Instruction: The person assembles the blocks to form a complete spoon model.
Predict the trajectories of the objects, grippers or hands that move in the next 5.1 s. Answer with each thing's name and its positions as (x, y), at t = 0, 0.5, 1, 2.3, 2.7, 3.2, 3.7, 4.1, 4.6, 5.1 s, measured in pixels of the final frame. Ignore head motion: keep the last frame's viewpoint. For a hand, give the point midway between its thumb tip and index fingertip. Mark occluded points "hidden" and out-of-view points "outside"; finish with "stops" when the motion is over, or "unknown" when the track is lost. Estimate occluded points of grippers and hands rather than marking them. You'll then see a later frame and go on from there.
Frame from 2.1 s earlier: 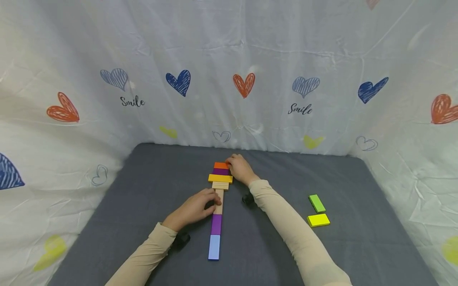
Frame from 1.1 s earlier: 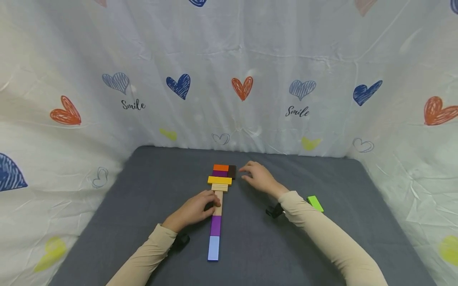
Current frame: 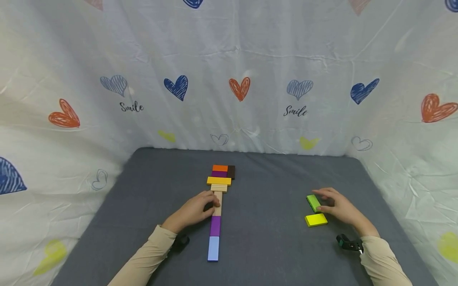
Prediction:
lime green block: (314, 203) (314, 203) (313, 202) (265, 175) (243, 169) (220, 166) (210, 167) (208, 168) stops
right hand: (313, 200) (315, 201) (313, 202) (264, 177) (242, 169) (220, 166) (209, 168) stops

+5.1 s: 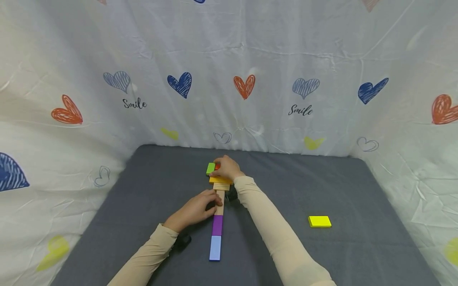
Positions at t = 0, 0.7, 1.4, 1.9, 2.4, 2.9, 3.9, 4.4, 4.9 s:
bright yellow block: (320, 222) (320, 222) (320, 222) (320, 222) (320, 222) (320, 222) (319, 221) (317, 218) (294, 207)
right hand: (210, 169) (211, 166) (211, 166) (218, 166) (235, 189) (271, 208) (321, 220) (318, 219) (296, 208)

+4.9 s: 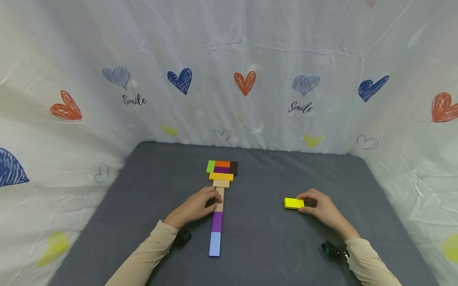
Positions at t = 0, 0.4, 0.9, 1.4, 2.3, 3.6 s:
bright yellow block: (294, 203) (269, 190) (246, 172) (228, 160) (223, 156) (223, 157)
right hand: (295, 205) (271, 191) (247, 173) (230, 161) (224, 156) (225, 156)

